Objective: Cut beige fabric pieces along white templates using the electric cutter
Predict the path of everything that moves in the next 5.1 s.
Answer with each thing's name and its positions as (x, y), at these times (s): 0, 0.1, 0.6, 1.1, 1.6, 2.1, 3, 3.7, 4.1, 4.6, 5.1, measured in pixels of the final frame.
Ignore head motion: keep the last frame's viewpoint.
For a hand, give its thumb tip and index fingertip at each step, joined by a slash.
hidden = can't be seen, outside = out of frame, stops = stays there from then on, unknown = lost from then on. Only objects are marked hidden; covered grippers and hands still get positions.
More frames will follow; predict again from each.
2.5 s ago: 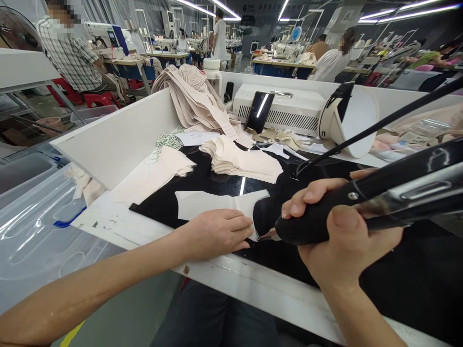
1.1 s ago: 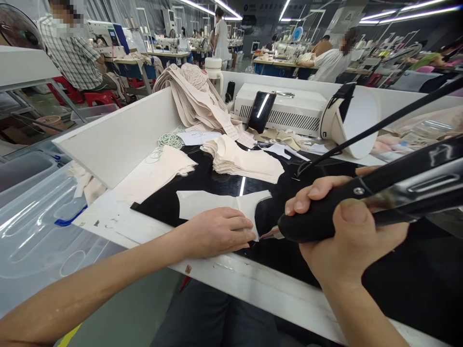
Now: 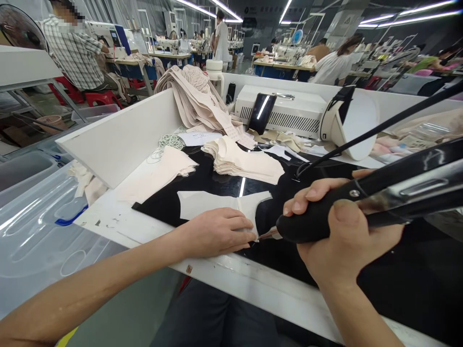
black handheld electric cutter: (376, 196) (374, 196) (393, 208) (442, 160) (396, 164) (399, 161) (406, 166) (409, 165) (405, 166) (366, 159) (388, 160)
pale beige fabric piece: (225, 208) (225, 208) (225, 210) (216, 219) (211, 218) (210, 218) (211, 218) stops
left hand: (252, 244)/(255, 239) (250, 243)/(255, 239) (248, 248)/(251, 241) (263, 236)/(264, 232) (262, 233)/(268, 222) (262, 231)/(267, 220) (261, 227)/(267, 221) (251, 217)/(256, 222) (243, 217)/(251, 224) (251, 221)/(254, 225) (247, 219)/(252, 225)
right hand: (319, 192)/(355, 180) (318, 193)/(353, 181) (322, 208)/(347, 194) (364, 160)/(395, 164) (339, 163)/(365, 167) (341, 161)/(364, 168) (342, 166)/(367, 172) (342, 167)/(368, 173) (343, 165)/(370, 170) (312, 161)/(336, 160) (329, 162)/(353, 167)

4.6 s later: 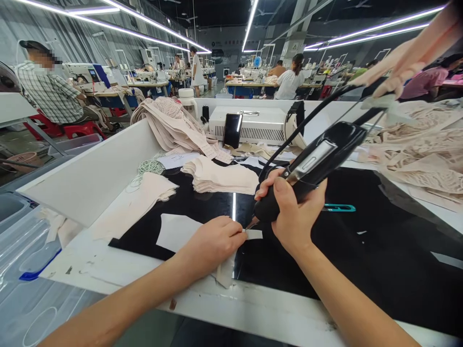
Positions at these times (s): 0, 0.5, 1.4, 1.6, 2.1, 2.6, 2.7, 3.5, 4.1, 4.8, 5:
black handheld electric cutter: (310, 169) (325, 168) (339, 171) (336, 173) (341, 178) (355, 198) (357, 199) (346, 175) (313, 174) (312, 171) (299, 172)
pale beige fabric piece: (203, 237) (202, 238) (204, 237) (203, 237) (205, 236) (210, 232) stops
left hand: (238, 236)/(242, 240) (234, 235)/(240, 241) (232, 236)/(239, 243) (234, 236)/(238, 243) (212, 244)/(228, 250) (215, 240)/(229, 246) (215, 242)/(229, 247) (252, 292)/(245, 246) (249, 294)/(244, 249) (246, 288)/(242, 248) (247, 288)/(243, 249)
right hand: (270, 176)/(292, 171) (283, 175)/(306, 175) (287, 181)/(310, 176) (288, 181)/(312, 177) (288, 189)/(316, 184) (287, 207)/(323, 205) (287, 208)/(323, 206) (282, 187)/(314, 185) (268, 183)/(296, 179) (267, 180)/(293, 176) (259, 179)/(283, 179)

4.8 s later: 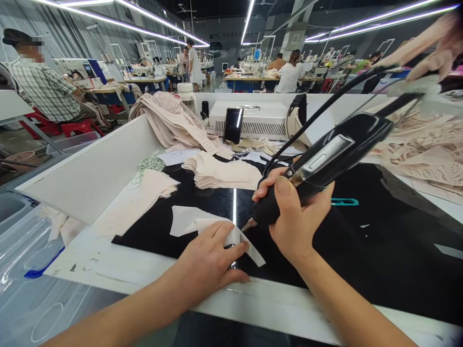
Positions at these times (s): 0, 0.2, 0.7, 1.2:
black handheld electric cutter: (319, 164) (305, 166) (291, 160) (300, 163)
right hand: (272, 174)/(298, 170) (264, 174)/(287, 173) (251, 171)/(276, 167) (260, 173)/(284, 168)

